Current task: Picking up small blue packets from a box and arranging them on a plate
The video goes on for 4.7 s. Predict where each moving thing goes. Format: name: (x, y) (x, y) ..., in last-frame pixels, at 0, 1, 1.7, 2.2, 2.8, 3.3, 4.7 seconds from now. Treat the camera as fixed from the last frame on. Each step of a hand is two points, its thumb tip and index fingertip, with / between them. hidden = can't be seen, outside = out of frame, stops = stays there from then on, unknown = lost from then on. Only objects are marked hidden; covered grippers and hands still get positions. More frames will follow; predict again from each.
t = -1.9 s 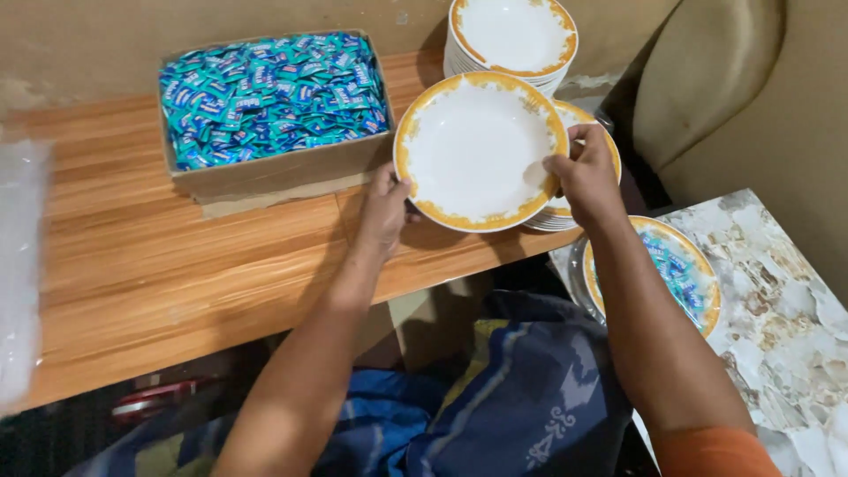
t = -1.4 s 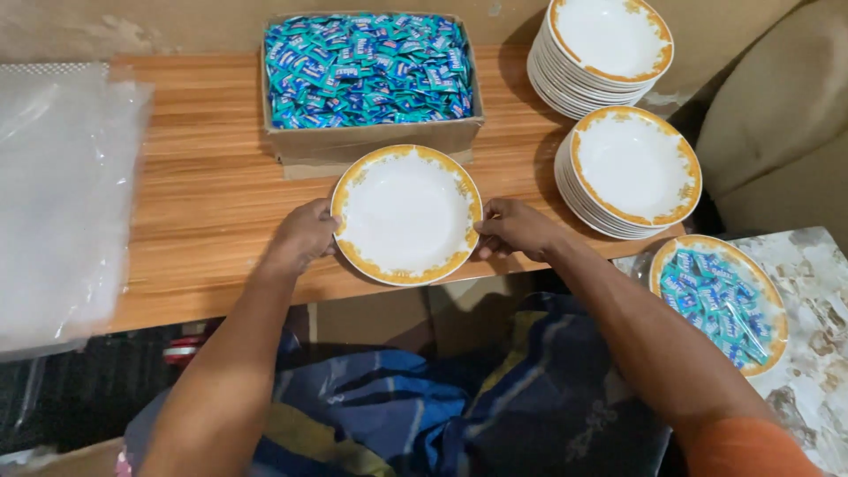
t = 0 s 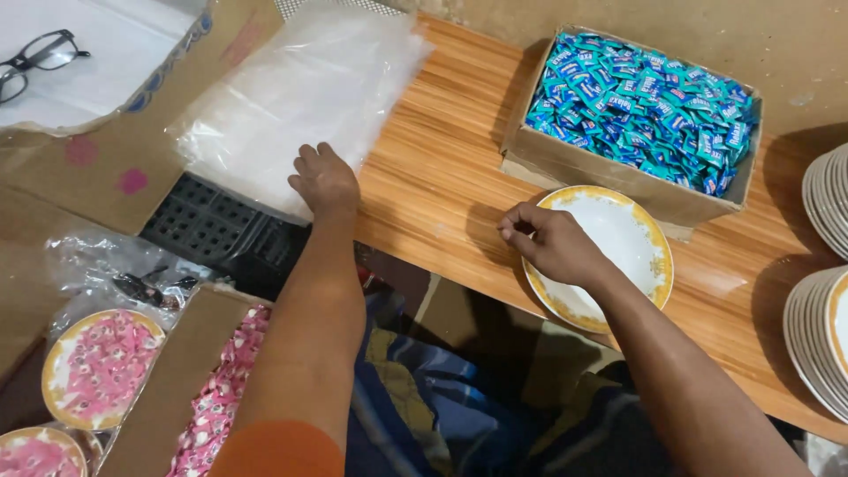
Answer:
white plate with gold rim: (599, 258) (599, 258) (599, 258) (599, 258) (634, 266) (669, 284) (587, 267)
clear plastic bag: (302, 106) (466, 163) (490, 178) (483, 199) (484, 202) (493, 210) (495, 198)
left hand: (333, 167)/(327, 156) (509, 160)/(505, 164) (540, 212)/(532, 207) (531, 207)/(526, 207) (535, 220)/(528, 220) (561, 238)/(554, 236) (582, 257)/(571, 253)
right hand: (511, 236)/(508, 234) (531, 198)/(536, 210) (569, 208)/(559, 215) (655, 233)/(665, 242) (711, 270)/(717, 264) (753, 281)/(757, 277) (659, 288)/(656, 291)

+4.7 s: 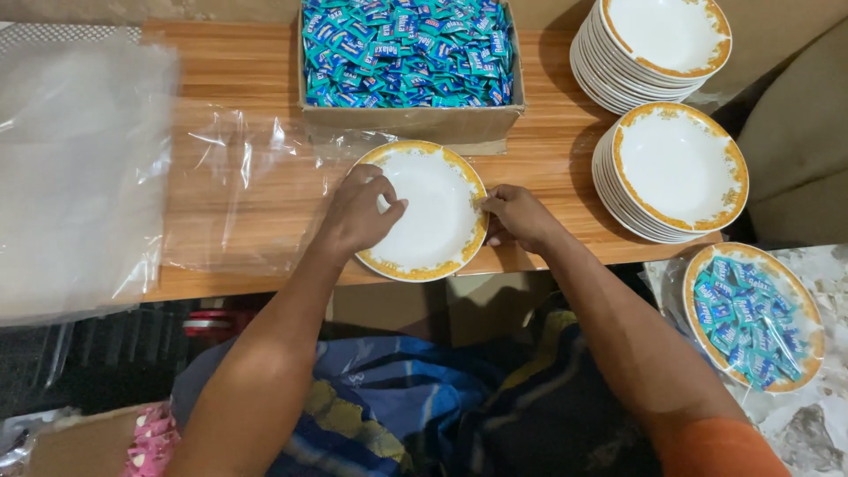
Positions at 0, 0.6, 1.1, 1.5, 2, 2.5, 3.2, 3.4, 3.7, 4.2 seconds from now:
small blue packet: hidden hidden hidden hidden hidden hidden hidden hidden (494, 95) (447, 163)
left hand: (400, 206)/(392, 206) (356, 216)/(336, 200) (347, 202)/(333, 195) (342, 201)/(333, 197) (348, 145)/(338, 126) (352, 114)/(335, 113) (373, 121)/(349, 116) (371, 124)/(343, 114) (348, 114)/(348, 114) (356, 115)/(358, 102)
right hand: (484, 200)/(485, 203) (484, 205)/(490, 193) (487, 205)/(485, 191) (488, 205)/(488, 191) (518, 132)/(519, 103) (506, 121)/(507, 112) (484, 122)/(483, 117) (490, 109)/(484, 98) (500, 92)/(493, 80) (450, 165)/(447, 149)

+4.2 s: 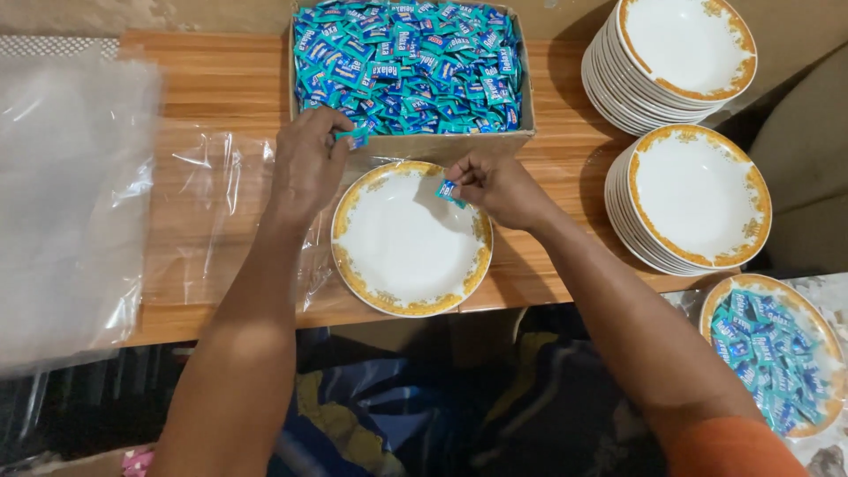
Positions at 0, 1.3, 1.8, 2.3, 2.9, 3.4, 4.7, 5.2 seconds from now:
small blue packet: (450, 193) (445, 235) (445, 235) (445, 235) (445, 235) (445, 235) hidden hidden
small blue packet: (352, 136) (421, 235) stops
small blue packet: hidden hidden hidden (375, 120) (438, 213) (431, 207) stops
small blue packet: hidden hidden hidden hidden (462, 127) (481, 101) (447, 243) (447, 243)
small blue packet: hidden hidden hidden hidden hidden hidden (428, 160) (430, 223)
left hand: (351, 145)/(352, 131) (394, 134)/(371, 108) (400, 133)/(400, 126) (366, 126)/(370, 99) (431, 216)/(437, 210) (407, 151)/(399, 134) (408, 141)/(410, 147) (387, 131)/(377, 131)
right hand: (455, 197)/(451, 179) (492, 128)/(497, 92) (475, 122)/(458, 106) (470, 134)/(469, 128) (468, 145)/(466, 135) (489, 108)/(489, 98) (446, 170)/(441, 136) (460, 182)/(456, 164)

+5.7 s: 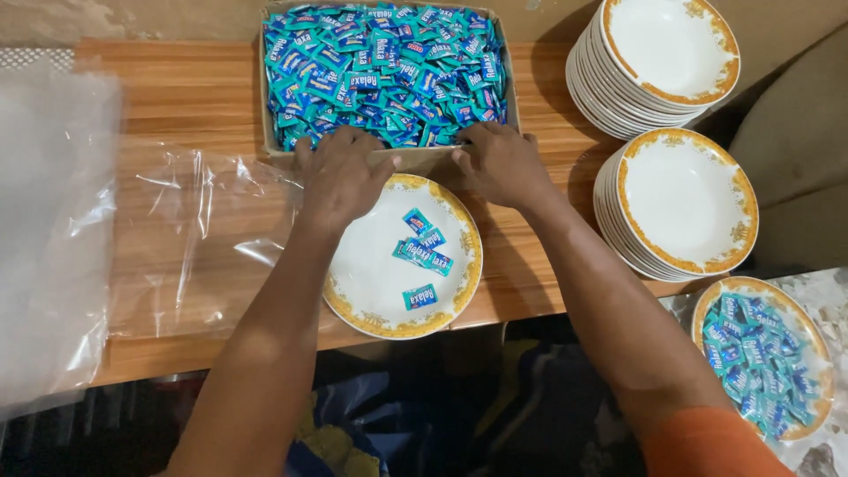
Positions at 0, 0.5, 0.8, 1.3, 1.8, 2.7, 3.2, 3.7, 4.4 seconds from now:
small blue packet: hidden (484, 124) (463, 185) (434, 253) (434, 253) (434, 253) (434, 253) (434, 253) hidden
small blue packet: hidden hidden hidden hidden (385, 173) (396, 266) stops
small blue packet: hidden hidden hidden hidden (450, 133) (430, 272) (430, 272) (430, 272) hidden
small blue packet: hidden hidden hidden hidden hidden hidden (461, 137) (484, 128) (431, 261)
left hand: (394, 156)/(381, 155) (375, 151)/(372, 153) (363, 149)/(366, 151) (358, 149)/(363, 146) (380, 160)/(385, 160) (344, 156)/(323, 142) (351, 150)/(328, 148) (297, 144)/(305, 147) (289, 164)/(304, 160)
right hand: (461, 156)/(460, 145) (497, 126)/(485, 110) (475, 186)/(462, 169) (436, 163)/(425, 103) (458, 135)/(447, 122) (471, 142)/(481, 105) (466, 148)/(456, 135) (496, 133)/(491, 117) (474, 168)/(467, 159)

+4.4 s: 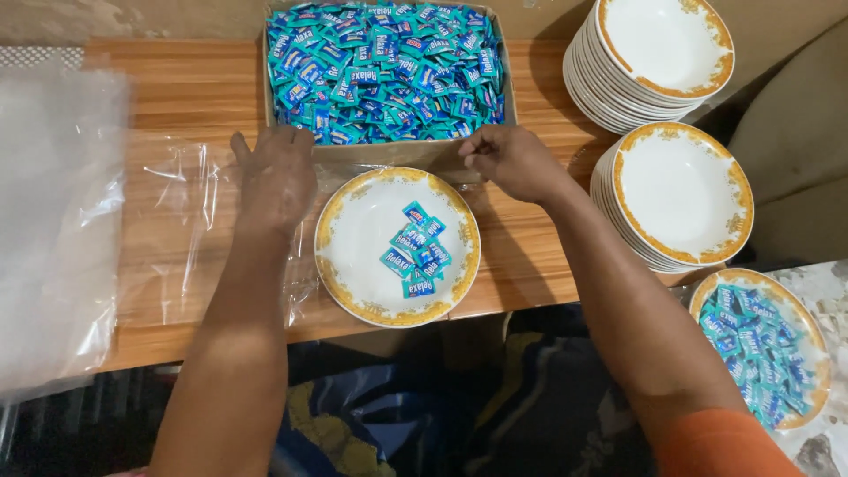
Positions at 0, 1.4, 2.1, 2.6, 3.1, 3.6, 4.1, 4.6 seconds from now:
small blue packet: hidden (460, 214) (442, 256) (442, 256) (442, 256) (442, 256) hidden hidden
small blue packet: hidden (341, 136) (405, 283) stops
small blue packet: hidden hidden hidden hidden (361, 155) (416, 217) (418, 235) (418, 235)
small blue packet: hidden hidden hidden hidden (449, 135) (469, 162) (438, 221) (438, 221)
left hand: (292, 160)/(307, 156) (357, 132)/(341, 136) (347, 149)/(331, 144) (318, 139)/(327, 141) (349, 143)/(353, 134) (415, 199)/(420, 203) (354, 155)/(333, 139) (356, 157)/(348, 134)
right hand: (474, 164)/(468, 155) (460, 207)/(456, 203) (463, 147)/(463, 139) (460, 151)/(456, 143) (456, 147)/(452, 136) (472, 167)/(471, 158) (465, 156)/(466, 128) (477, 148)/(472, 134)

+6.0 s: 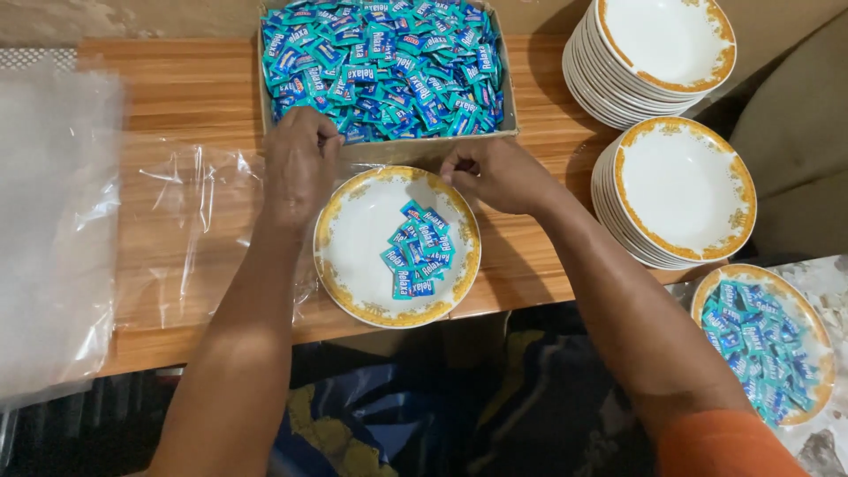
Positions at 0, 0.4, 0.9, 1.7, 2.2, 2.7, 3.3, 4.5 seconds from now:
small blue packet: hidden (400, 153) (437, 195) (436, 221) stops
small blue packet: hidden (388, 143) (394, 164) (414, 202) (414, 202) (414, 202) (414, 202) hidden
small blue packet: hidden hidden hidden hidden hidden (461, 109) (452, 129) (450, 245)
small blue packet: hidden hidden hidden hidden hidden (332, 123) (324, 129) (386, 213)
left hand: (342, 142)/(334, 139) (381, 152)/(387, 137) (391, 168)/(392, 156) (347, 130)/(333, 123) (369, 156)/(355, 132) (331, 132)/(333, 120) (359, 135)/(351, 126) (355, 161)/(337, 130)
right hand: (450, 183)/(447, 177) (435, 171)/(430, 149) (450, 202)/(452, 182) (455, 159)/(452, 152) (452, 137)/(448, 124) (478, 111)/(477, 105) (470, 125)/(470, 124) (468, 144)/(462, 112)

